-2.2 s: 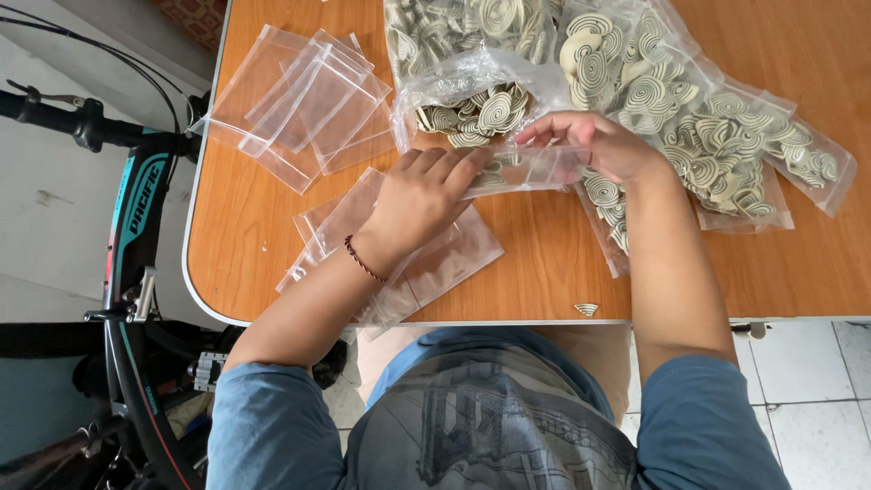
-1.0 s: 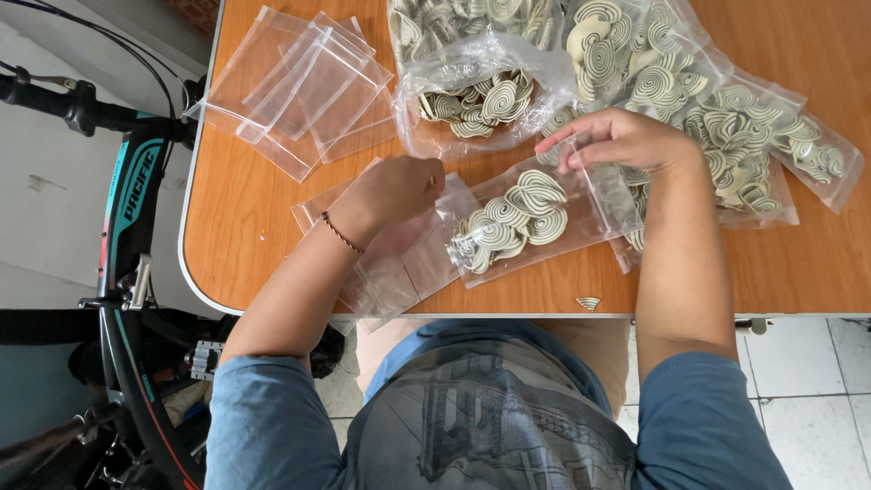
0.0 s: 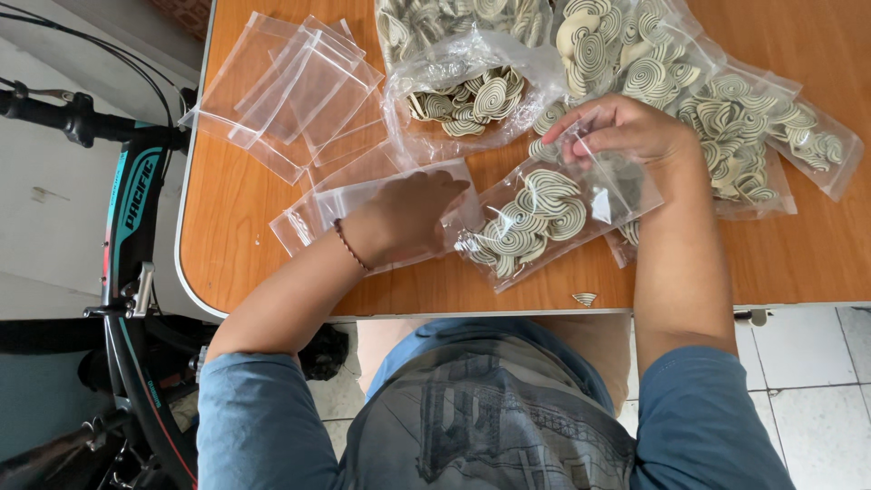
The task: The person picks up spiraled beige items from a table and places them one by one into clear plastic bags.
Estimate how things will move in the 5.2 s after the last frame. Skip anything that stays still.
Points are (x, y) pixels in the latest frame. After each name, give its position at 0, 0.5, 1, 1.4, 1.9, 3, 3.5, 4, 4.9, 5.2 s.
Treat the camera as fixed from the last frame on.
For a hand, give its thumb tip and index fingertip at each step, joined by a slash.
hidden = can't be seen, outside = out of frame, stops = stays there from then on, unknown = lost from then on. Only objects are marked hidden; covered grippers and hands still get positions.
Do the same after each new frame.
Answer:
clear zip bag partly filled with spiral crackers: (555, 214) (502, 206) (463, 201) (455, 202) (445, 199) (441, 206) (443, 197) (453, 194) (465, 186) (469, 187)
round beige spiral cracker: (491, 94) (491, 94) (491, 94) (491, 94) (491, 94) (491, 97) (513, 110) (517, 127) (509, 159) (515, 170)
left hand: (440, 247)/(460, 185) (473, 161)/(479, 107) (498, 254)/(469, 135) (484, 246)/(464, 161) (477, 244)/(461, 162) (467, 253)/(461, 168) (472, 238)/(458, 163) (485, 228)/(456, 153) (491, 225)/(467, 140) (493, 228)/(476, 129)
right hand: (580, 151)/(552, 139) (528, 150)/(509, 127) (501, 164)/(502, 141) (511, 168)/(490, 142) (524, 135)/(509, 129) (501, 137)/(485, 129) (499, 122)/(507, 116) (524, 132)/(517, 101) (517, 160)/(512, 140) (524, 165)/(515, 150)

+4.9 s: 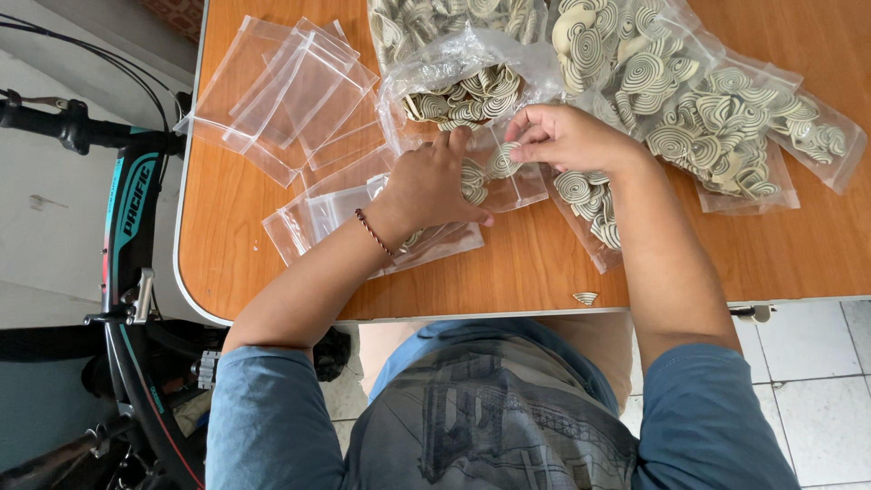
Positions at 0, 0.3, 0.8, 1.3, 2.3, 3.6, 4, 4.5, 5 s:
clear zip bag partly filled with spiral crackers: (463, 188) (466, 189) (464, 189) (459, 195) (445, 196) (444, 200) (445, 200) (446, 196) (457, 194)
round beige spiral cracker: (506, 161) (513, 172) (499, 188) (486, 196) (481, 198) (482, 199) (483, 199) (482, 193) (492, 190)
curved beige spiral cracker: (459, 124) (459, 124) (459, 124) (459, 124) (459, 124) (458, 131) (464, 126) (513, 131) (514, 161)
left hand: (490, 227)/(464, 141) (491, 229)/(472, 130) (493, 237)/(483, 117) (511, 217)/(489, 124) (501, 221)/(485, 140) (497, 221)/(483, 152) (501, 222)/(485, 147) (502, 218)/(476, 141) (505, 218)/(479, 137)
right hand: (514, 161)/(509, 141) (521, 166)/(512, 151) (511, 185)/(509, 163) (524, 181)/(502, 182) (477, 107)/(465, 107) (479, 136)/(463, 130) (481, 136)/(479, 130) (534, 125)/(539, 139) (539, 151)/(544, 162)

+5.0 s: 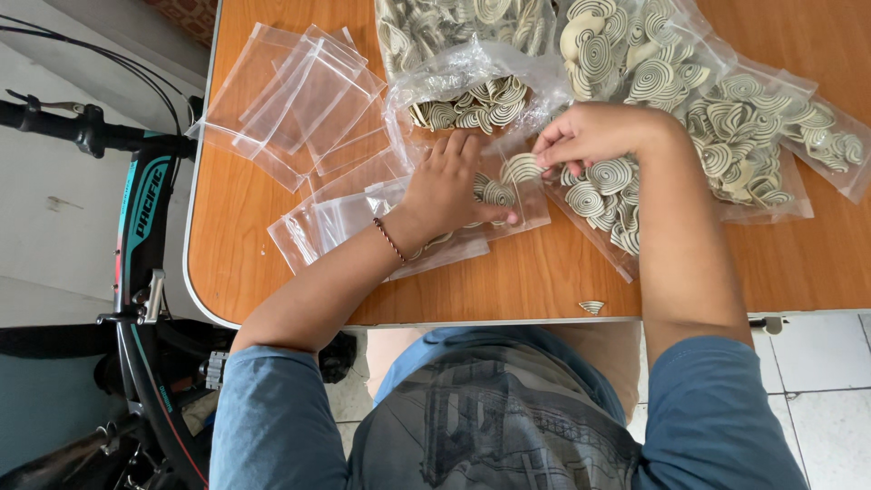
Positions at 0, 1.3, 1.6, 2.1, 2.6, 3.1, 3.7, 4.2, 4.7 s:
clear zip bag partly filled with spiral crackers: (463, 201) (464, 202) (463, 212) (458, 221) (452, 227) (450, 226) (449, 227) (453, 223) (461, 219)
round beige spiral cracker: (498, 197) (489, 206) (487, 212) (486, 218) (485, 224) (485, 224) (485, 225) (486, 223) (490, 219)
curved beige spiral cracker: (520, 169) (472, 170) (464, 178) (463, 191) (463, 193) (462, 194) (462, 195) (464, 192) (467, 188)
oval beige spiral cracker: hidden hidden hidden hidden hidden hidden (450, 122) (508, 157) (535, 164)
left hand: (510, 226)/(485, 145) (510, 195)/(481, 134) (481, 202)/(483, 148) (477, 209)/(477, 175) (479, 215)/(481, 178) (480, 218)/(488, 179) (484, 218)/(486, 180) (478, 215)/(476, 180) (481, 214)/(485, 174)
right hand: (545, 159)/(550, 170) (517, 168)/(494, 159) (509, 176)/(482, 162) (510, 178)/(496, 178) (467, 138)/(465, 130) (439, 129)/(428, 119) (482, 101)/(463, 115) (532, 154)/(516, 130) (562, 160)/(547, 159)

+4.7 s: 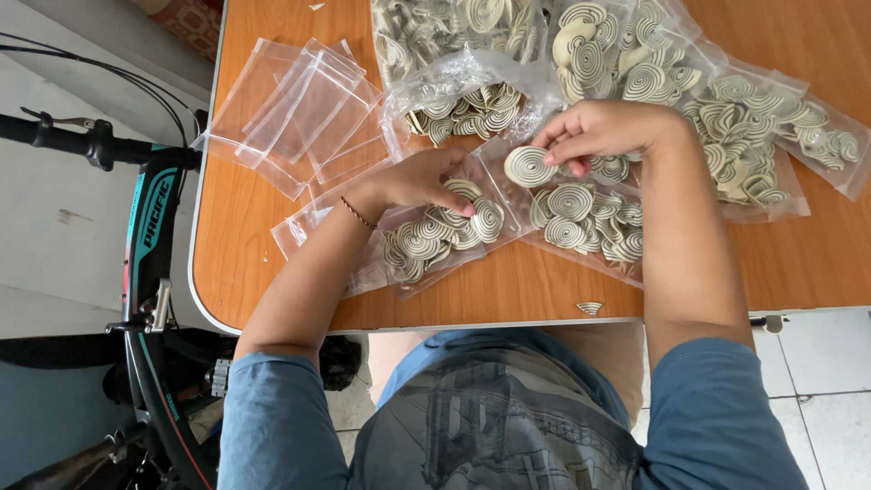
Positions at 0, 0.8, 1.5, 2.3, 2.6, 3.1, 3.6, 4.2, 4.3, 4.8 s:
clear zip bag partly filled with spiral crackers: (457, 222) (469, 224) (469, 225) (448, 223) (460, 203) (490, 154) (513, 142) (516, 139) (511, 136) (502, 128)
oval beige spiral cracker: (529, 166) (489, 179) (489, 182) (513, 129) hidden hidden hidden hidden hidden hidden
left hand: (477, 216)/(481, 177) (486, 206)/(485, 173) (486, 209)/(487, 173) (451, 223)/(440, 191) (455, 209)/(472, 167) (486, 159)/(475, 94) (513, 203)/(514, 162) (509, 194)/(510, 157) (505, 187)/(505, 148) (497, 185)/(484, 142)
right hand: (555, 162)/(541, 161) (508, 181)/(503, 171) (506, 183)/(502, 171) (529, 122)/(530, 128) (509, 158)/(486, 137) (489, 176)/(495, 133) (532, 170)/(520, 130) (537, 177)/(544, 161) (531, 179)/(545, 164) (505, 176)/(500, 140)

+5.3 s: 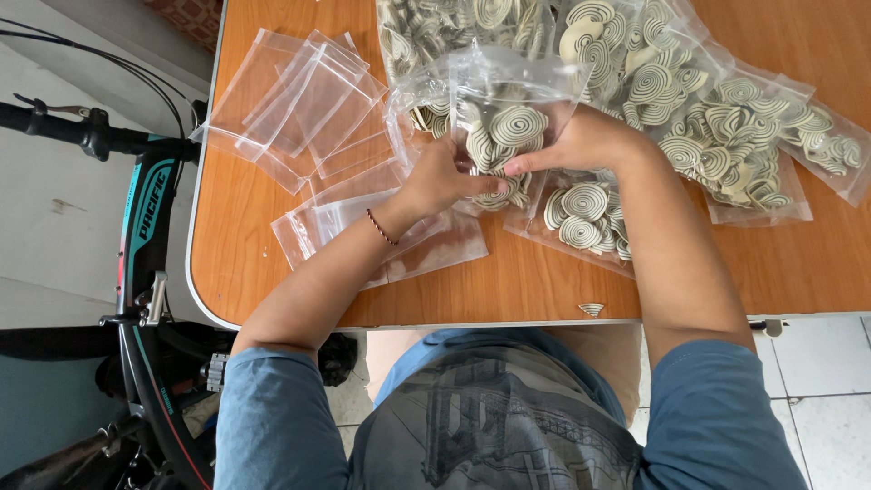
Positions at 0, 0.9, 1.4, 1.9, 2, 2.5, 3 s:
clear zip bag partly filled with spiral crackers: (509, 133) (492, 110) (492, 125) (501, 108) (508, 104) (480, 114) (489, 127)
left hand: (501, 191)/(481, 152) (503, 161)/(479, 123) (502, 202)/(477, 118) (454, 133)/(462, 134) (456, 129)/(463, 136) (497, 168)/(472, 114) (486, 147)/(455, 138)
right hand: (513, 175)/(509, 132) (485, 125)/(499, 123) (476, 139)/(478, 126) (564, 85)/(562, 102) (576, 75)/(571, 95) (536, 100)/(524, 106) (541, 75)/(536, 71)

